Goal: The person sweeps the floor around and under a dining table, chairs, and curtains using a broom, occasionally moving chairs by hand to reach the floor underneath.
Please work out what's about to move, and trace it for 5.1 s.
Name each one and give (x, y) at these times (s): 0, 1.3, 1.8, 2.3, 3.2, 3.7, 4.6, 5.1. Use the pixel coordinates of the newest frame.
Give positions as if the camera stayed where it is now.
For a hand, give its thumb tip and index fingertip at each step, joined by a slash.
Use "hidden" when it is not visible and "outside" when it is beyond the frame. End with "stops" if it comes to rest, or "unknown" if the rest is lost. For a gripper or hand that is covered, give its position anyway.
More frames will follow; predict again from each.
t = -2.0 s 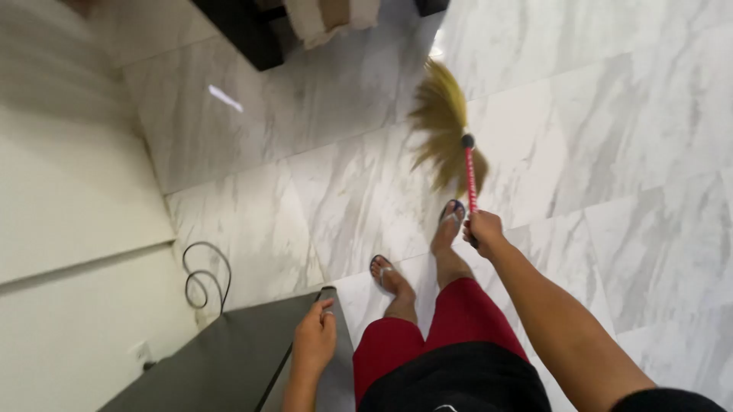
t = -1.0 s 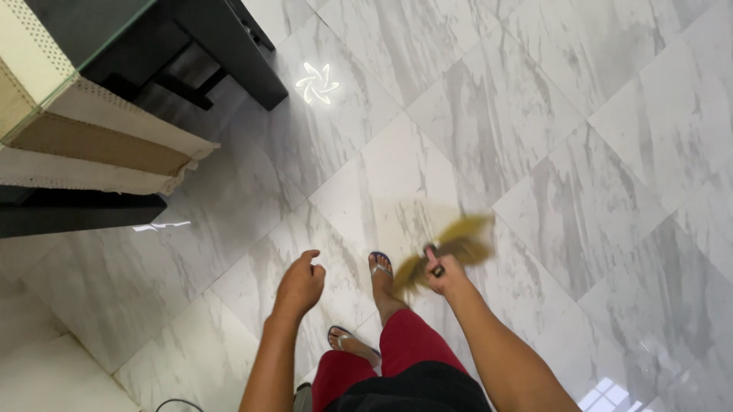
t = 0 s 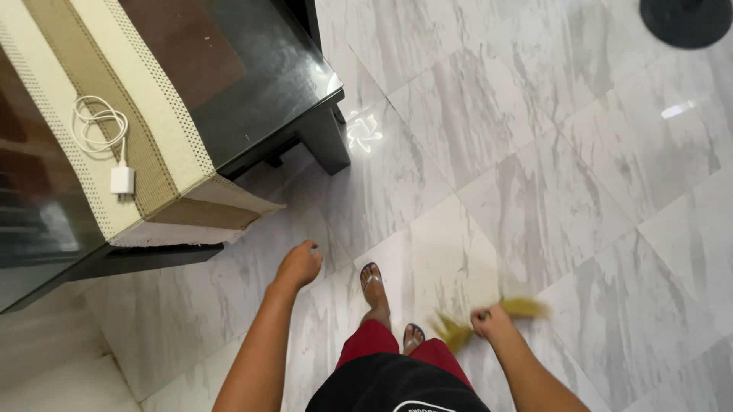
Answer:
grass broom with red handle: (481, 317) (468, 194) (419, 87) (399, 203) (344, 255) outside (120, 368) outside
left hand: (317, 254)/(314, 244) (331, 221)/(315, 208) (330, 268)/(320, 262) (351, 266)/(342, 259) (371, 333)/(363, 327) outside outside outside
right hand: (475, 296)/(469, 295) (474, 178)/(473, 177) (478, 159)/(480, 165) (450, 192)/(454, 194) (414, 278)/(414, 278) outside (153, 357)/(150, 361) outside

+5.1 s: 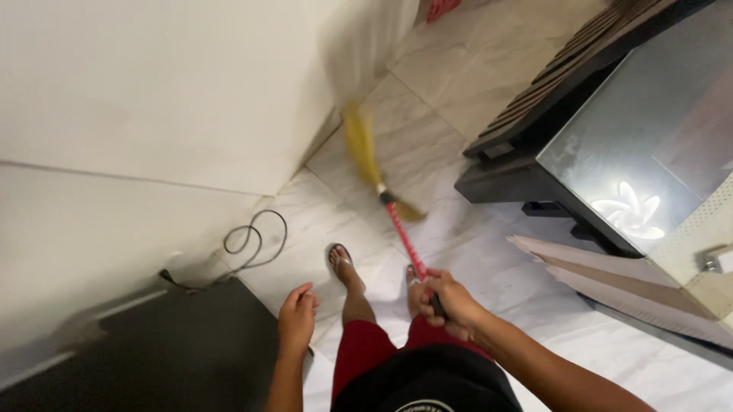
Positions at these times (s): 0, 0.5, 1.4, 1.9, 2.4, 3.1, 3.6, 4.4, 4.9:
grass broom with red handle: (384, 195) (288, 251) (489, 53) (494, 102) (442, 160) (491, 61) outside outside outside
red and gold patterned curtain: (442, 8) (442, 8) (442, 8) (442, 8) (442, 8) outside outside outside outside
left hand: (308, 295)/(312, 286) (249, 213)/(254, 206) (360, 70)/(361, 71) (421, 18)/(421, 21) outside outside outside outside outside
right hand: (428, 285)/(424, 272) (338, 237)/(341, 240) (491, 138)/(489, 141) (492, 170)/(487, 173) (441, 211)/(435, 208) (501, 63)/(503, 61) outside (573, 23)/(573, 20) outside

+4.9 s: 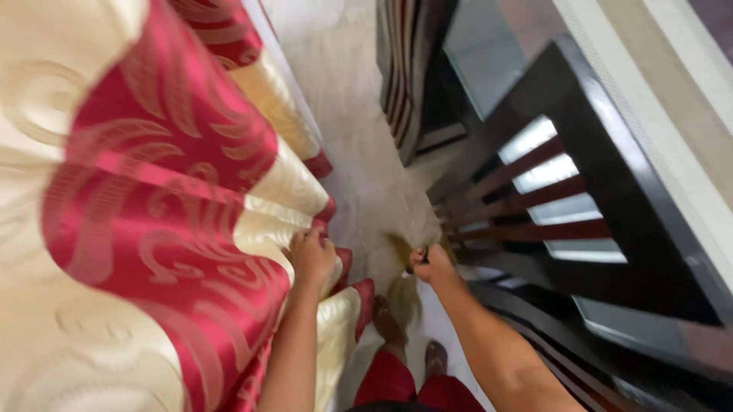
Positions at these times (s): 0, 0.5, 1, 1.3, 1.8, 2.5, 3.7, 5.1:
grass broom with red handle: (405, 275) (372, 181) (359, 249) (357, 179) (328, 77) (324, 104) (316, 7) outside
red and gold patterned curtain: (166, 217) (131, 204) (140, 147) (129, 126) (130, 97) (313, 258) stops
white sheer curtain: (281, 63) (281, 63) (281, 63) (281, 63) (281, 63) (127, 47) (106, 127) outside
left hand: (326, 242)/(320, 230) (348, 171)/(342, 152) (298, 178)/(284, 161) (315, 148)/(305, 132) (326, 97)/(319, 77) (255, 101)/(227, 84) (228, 32)/(199, 24) outside
right hand: (422, 246)/(420, 244) (407, 248)/(406, 252) (377, 245)/(379, 248) (358, 166)/(362, 174) (358, 132)/(355, 134) (340, 116)/(327, 115) (327, 41)/(329, 45) outside

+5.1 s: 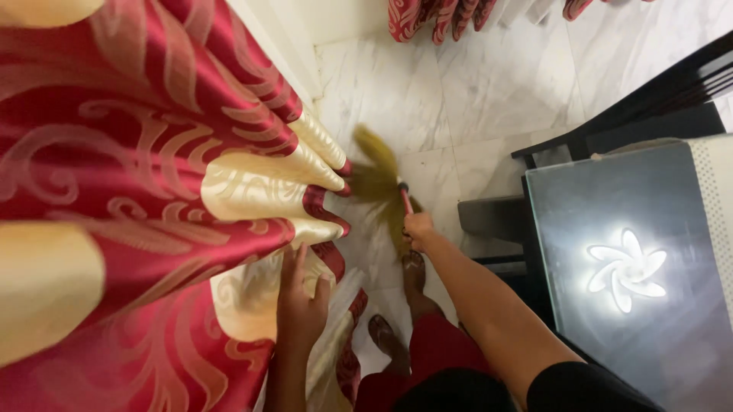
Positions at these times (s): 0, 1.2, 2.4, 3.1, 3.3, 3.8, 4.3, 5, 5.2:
grass broom with red handle: (393, 185) (455, 112) (345, 59) (375, 1) outside (364, 16) (352, 24) outside (334, 5)
red and gold patterned curtain: (149, 183) (185, 186) (217, 195) (253, 210) (270, 208) (284, 217) (273, 198) (272, 172) (289, 176)
left hand: (325, 276)/(302, 242) (320, 128)/(307, 96) (287, 78)/(277, 61) (295, 65)/(289, 55) (302, 48)/(296, 35) (309, 42)/(305, 32) (310, 9)/outside (336, 21)/(335, 17) (335, 9)/(333, 6)
right hand: (404, 216)/(403, 217) (443, 163)/(441, 163) (399, 118)/(397, 119) (416, 66)/(418, 65) (392, 46)/(398, 52) (403, 76)/(401, 77) (381, 59)/(385, 58) (398, 87)/(398, 91) (387, 64)/(389, 71)

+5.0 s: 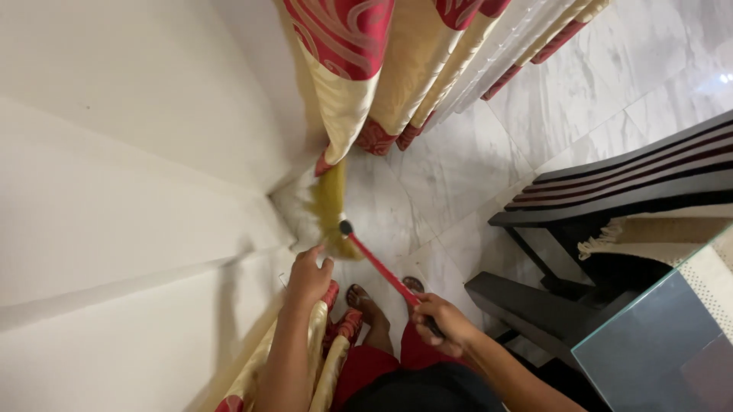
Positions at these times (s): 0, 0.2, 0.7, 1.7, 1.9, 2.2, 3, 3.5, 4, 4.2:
grass broom with red handle: (344, 225) (316, 237) (398, 182) (378, 196) (420, 166) (486, 120) (482, 262) (452, 365) (469, 238) (499, 236)
red and gold patterned curtain: (292, 360) (314, 348) outside stops
left hand: (329, 259)/(321, 246) (324, 251)/(316, 239) (323, 230)/(314, 221) (386, 212)/(379, 201) (381, 208)/(375, 198) (388, 201)/(383, 190) (442, 160)/(451, 159) (427, 152)/(434, 160) (431, 152)/(437, 157) (432, 157)/(440, 161)
right hand: (420, 309)/(415, 298) (389, 271)/(395, 278) (424, 190)/(428, 193) (413, 221)/(417, 223) (438, 179)/(440, 178) (460, 178)/(460, 179) (457, 399)/(451, 401) (405, 361)/(407, 372) (426, 243)/(421, 241) (432, 296)/(441, 293)

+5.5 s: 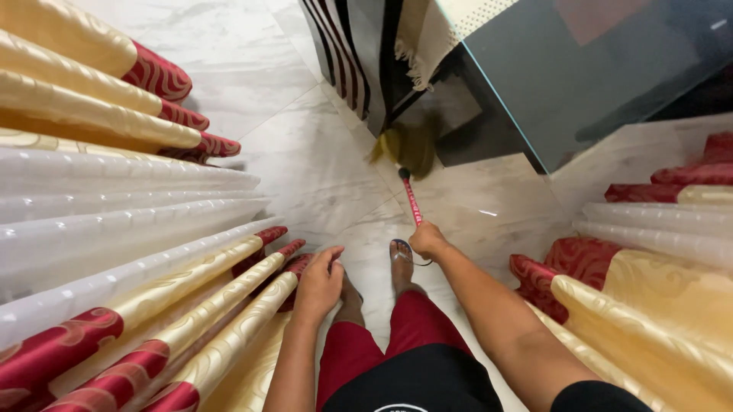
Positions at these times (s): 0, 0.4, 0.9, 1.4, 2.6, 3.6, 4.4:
grass broom with red handle: (404, 167) (455, 194) (467, 255) (351, 195) (316, 160) (357, 299) (301, 245)
left hand: (337, 262)/(341, 247) (319, 236)/(323, 221) (285, 252)/(290, 239) (255, 239)/(259, 227) (210, 266)/(207, 254) (327, 349)/(315, 343) (313, 273)/(303, 265)
right hand: (414, 237)/(416, 236) (516, 336)/(513, 313) (443, 288)/(441, 287) (399, 274)/(396, 264) (374, 216)/(367, 213) (377, 261)/(382, 264) (409, 229)/(401, 228)

